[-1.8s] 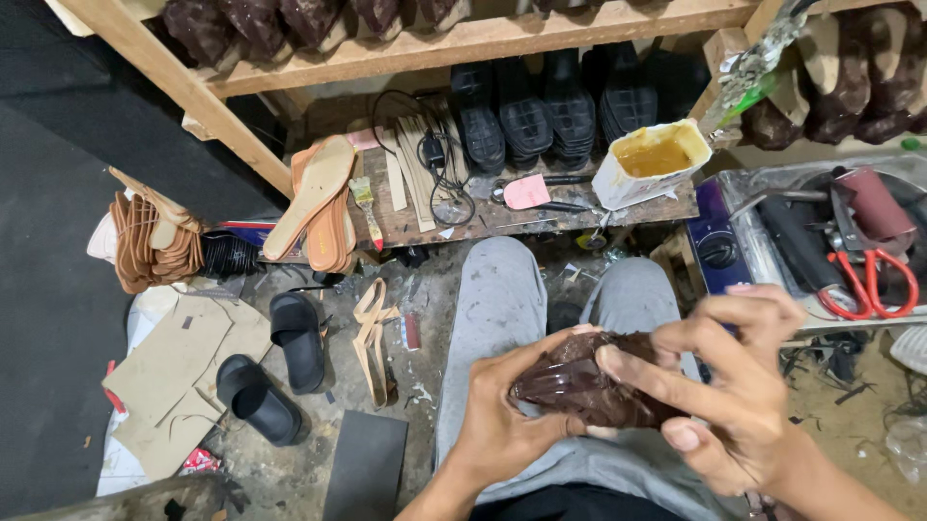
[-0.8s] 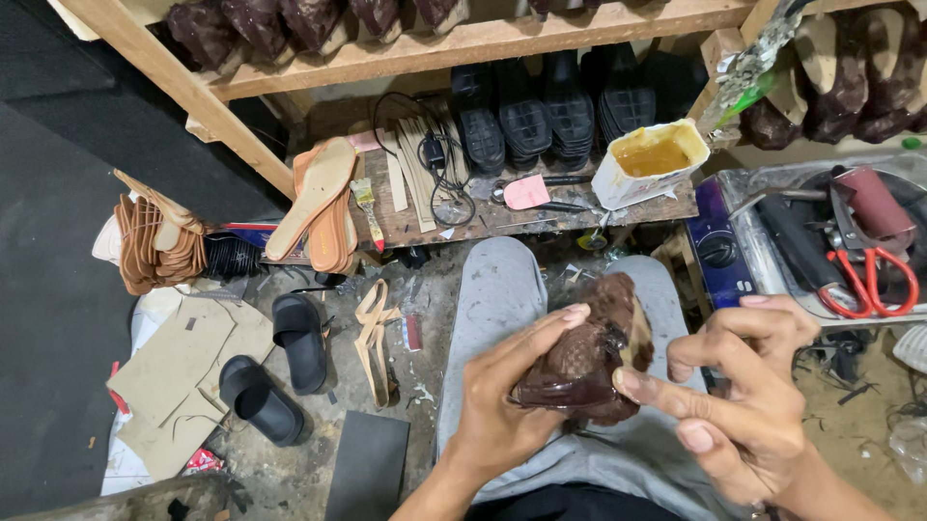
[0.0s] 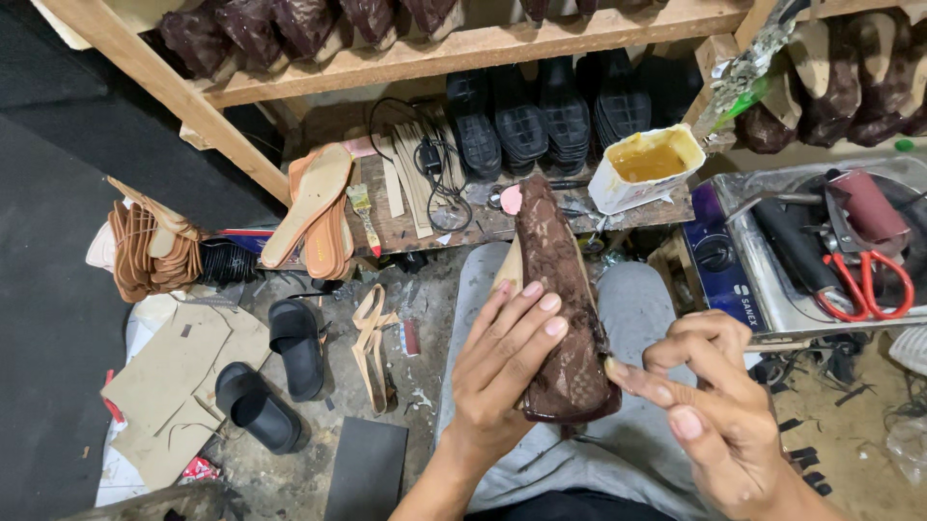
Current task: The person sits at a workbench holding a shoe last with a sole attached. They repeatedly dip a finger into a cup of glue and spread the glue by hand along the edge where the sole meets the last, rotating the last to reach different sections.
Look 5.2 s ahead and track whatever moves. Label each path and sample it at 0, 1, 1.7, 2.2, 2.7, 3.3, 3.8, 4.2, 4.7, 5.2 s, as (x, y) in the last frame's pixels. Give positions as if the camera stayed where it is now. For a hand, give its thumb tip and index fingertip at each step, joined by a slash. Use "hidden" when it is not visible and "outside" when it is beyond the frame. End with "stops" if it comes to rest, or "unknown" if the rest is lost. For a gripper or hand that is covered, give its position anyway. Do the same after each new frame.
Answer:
brown-wrapped shoe last with tan sole: (558, 307) (560, 306) (551, 368) (479, 281) (505, 322) (566, 297) (570, 308) (574, 316) (584, 344) (588, 373)
left hand: (561, 358)/(559, 319) (559, 361)/(560, 323) (464, 324)/(479, 287) (474, 305)/(437, 274) (486, 356)/(463, 309) (560, 353)/(550, 331) (563, 359)/(554, 334) (562, 359)/(558, 331) (560, 379)/(561, 326) (574, 409)/(562, 331)
right hand: (669, 409)/(621, 361) (657, 375)/(611, 337) (639, 170)/(658, 160) (685, 155)/(668, 149) (686, 183)/(666, 176) (661, 392)/(605, 338) (665, 375)/(605, 331) (658, 382)/(605, 335) (670, 404)/(614, 345) (671, 403)/(615, 352)

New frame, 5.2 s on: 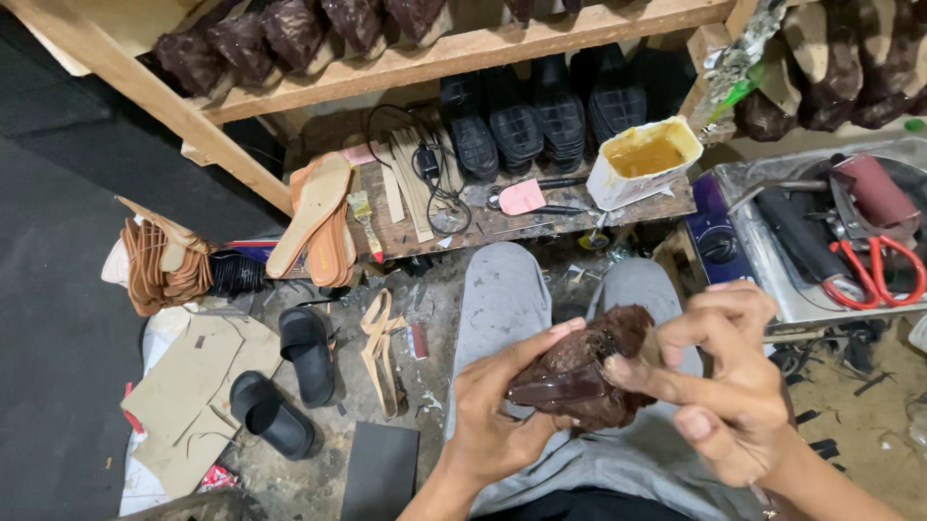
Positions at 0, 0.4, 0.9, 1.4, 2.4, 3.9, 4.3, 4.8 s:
brown-wrapped shoe last with tan sole: (588, 372) (587, 381) (577, 378) (573, 392) (576, 390) (579, 374) (563, 356) (535, 358)
left hand: (576, 408)/(560, 331) (574, 401)/(545, 329) (560, 379)/(533, 318) (537, 349)/(529, 306) (531, 326)/(543, 291) (531, 319)/(549, 286) (488, 293)/(530, 279) (491, 308)/(520, 269)
right hand: (669, 401)/(613, 350) (653, 386)/(603, 316) (635, 395)/(588, 321) (616, 368)/(576, 306) (621, 361)/(585, 314) (616, 328)/(582, 288) (673, 147)/(669, 143) (651, 163)/(676, 173)

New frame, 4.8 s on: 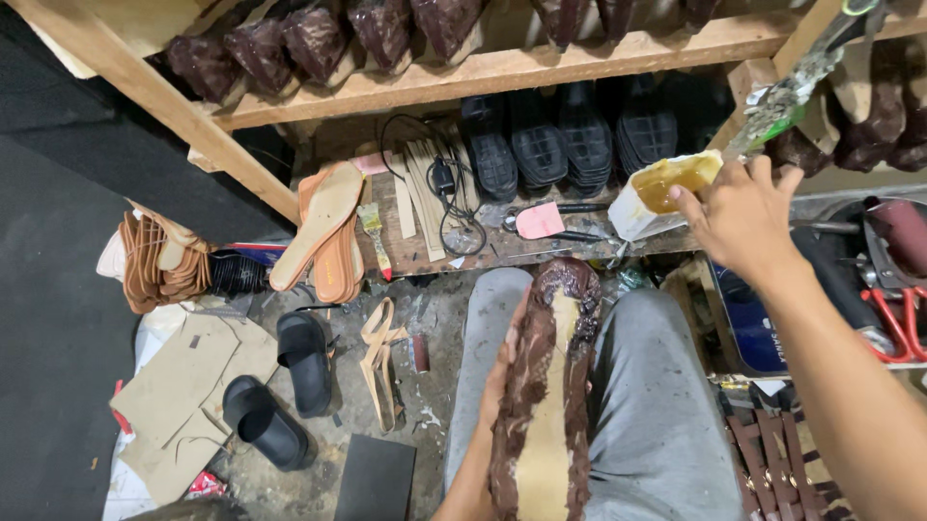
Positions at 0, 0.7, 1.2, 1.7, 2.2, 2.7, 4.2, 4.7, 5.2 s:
brown-wrapped shoe last with tan sole: (547, 394) (572, 411) (572, 419) (571, 425) (573, 428) (573, 432) (573, 441) (573, 434) (549, 414)
left hand: (505, 340)/(535, 296) (535, 375)/(526, 301) (533, 379)/(522, 305) (534, 377)/(529, 306) (538, 379)/(542, 312) (540, 377)/(542, 320) (542, 396)/(549, 330) (543, 381)/(548, 323) (509, 350)/(568, 349)
right hand: (675, 192)/(700, 203) (623, 438)/(624, 312) (641, 405)/(621, 318) (633, 409)/(606, 334) (640, 411)/(608, 344) (641, 445)/(609, 384) (670, 416)/(633, 360) (661, 416)/(625, 365) (706, 304)/(668, 285)

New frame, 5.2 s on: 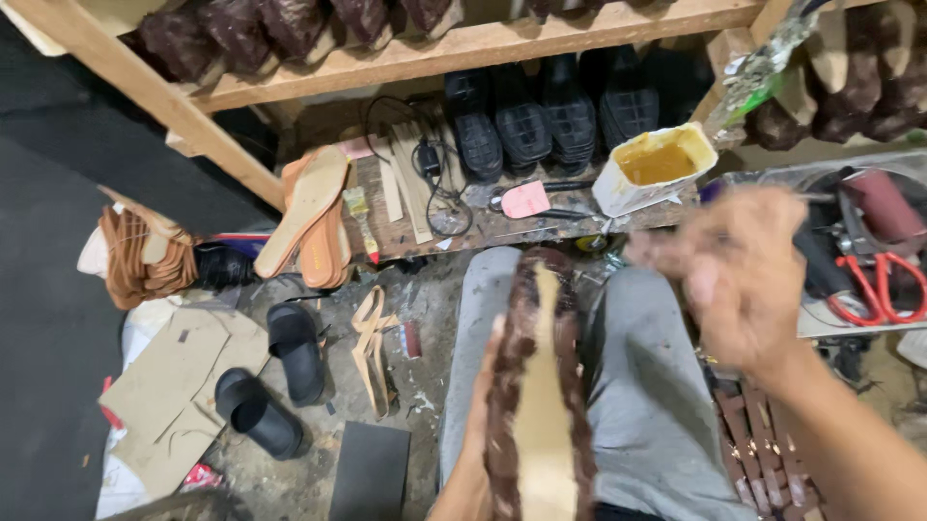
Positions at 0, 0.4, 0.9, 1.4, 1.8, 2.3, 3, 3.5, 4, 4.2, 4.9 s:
brown-wrapped shoe last with tan sole: (539, 388) (541, 379) (557, 372) (569, 383) (573, 387) (580, 388) (578, 385) (576, 384) (542, 377) (545, 376) (573, 369)
left hand: (498, 327)/(556, 324) (488, 346)/(550, 340) (516, 335)/(528, 295) (525, 348)/(535, 299) (530, 356)/(545, 301) (535, 349)/(548, 298) (536, 350)/(546, 299) (533, 344)/(546, 297) (491, 359)/(518, 319) (482, 360)/(520, 319) (517, 363)/(536, 296)
right hand: (687, 269)/(651, 253) (647, 176)/(667, 167) (683, 339)/(618, 298) (629, 411)/(596, 324) (641, 420)/(606, 344) (633, 433)/(596, 371) (628, 449)/(588, 402) (627, 400)/(595, 357) (681, 164)/(673, 158) (643, 169)/(656, 160) (634, 404)/(599, 311)

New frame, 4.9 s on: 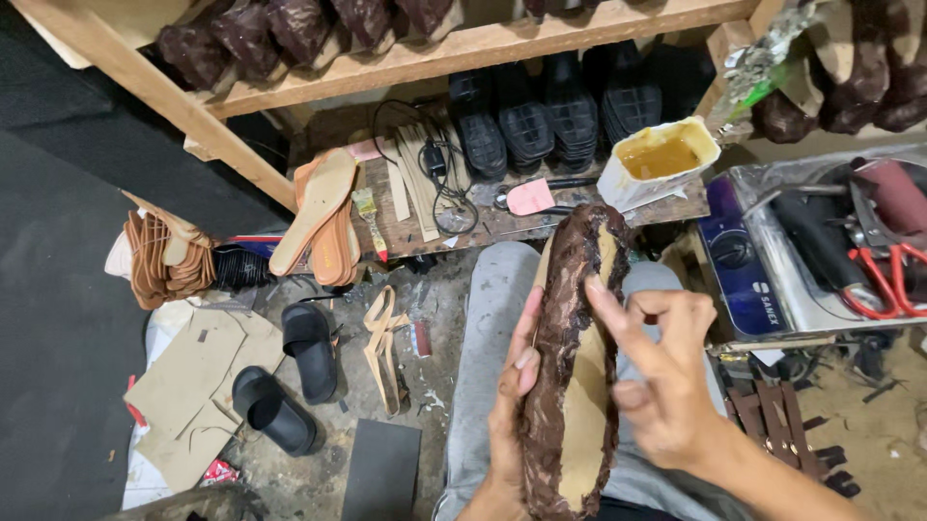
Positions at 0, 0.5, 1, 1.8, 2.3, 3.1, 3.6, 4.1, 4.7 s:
brown-wrapped shoe last with tan sole: (575, 362) (581, 365) (588, 365) (584, 360) (572, 351) (562, 302) (595, 321) (599, 322) (606, 309)
left hand: (519, 355)/(539, 291) (527, 362)/(545, 290) (538, 355)/(551, 283) (541, 336)/(554, 276) (526, 322)/(546, 284) (517, 279)/(546, 245) (544, 307)/(573, 247) (540, 310)/(575, 245) (556, 289)/(584, 234)
right hand: (632, 393)/(599, 304) (642, 389)/(603, 329) (632, 424)/(591, 362) (630, 418)/(593, 353) (642, 433)/(601, 382) (670, 154)/(669, 177) (637, 382)/(602, 301) (645, 365)/(610, 305) (650, 347)/(610, 289)

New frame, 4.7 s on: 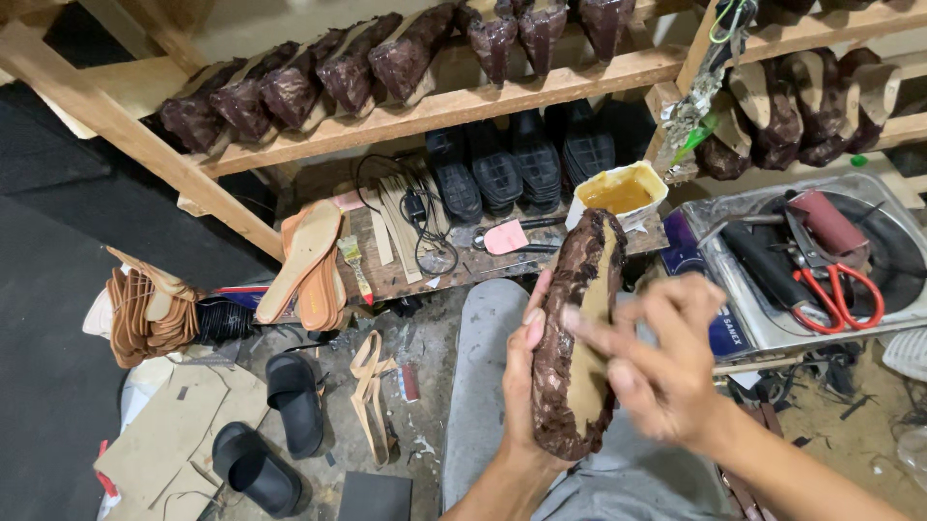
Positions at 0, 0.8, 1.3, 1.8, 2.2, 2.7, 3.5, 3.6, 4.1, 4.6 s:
brown-wrapped shoe last with tan sole: (578, 334) (570, 340) (567, 343) (569, 353) (573, 359) (553, 315) (553, 324) (556, 321) (566, 330) (568, 333)
left hand: (530, 317)/(554, 267) (524, 323)/(546, 272) (525, 328)/(540, 275) (526, 345)/(536, 290) (511, 347)/(552, 288) (575, 367)/(492, 286) (601, 366)/(517, 322) (600, 360)/(523, 321) (594, 365)/(541, 329) (600, 371)/(544, 328)
right hand: (616, 364)/(577, 313) (607, 405)/(568, 362) (613, 406)/(572, 364) (616, 375)/(576, 337) (700, 236)/(659, 199) (700, 223)/(644, 212) (656, 246)/(619, 258) (677, 311)/(602, 298) (641, 385)/(586, 327) (641, 415)/(583, 350)

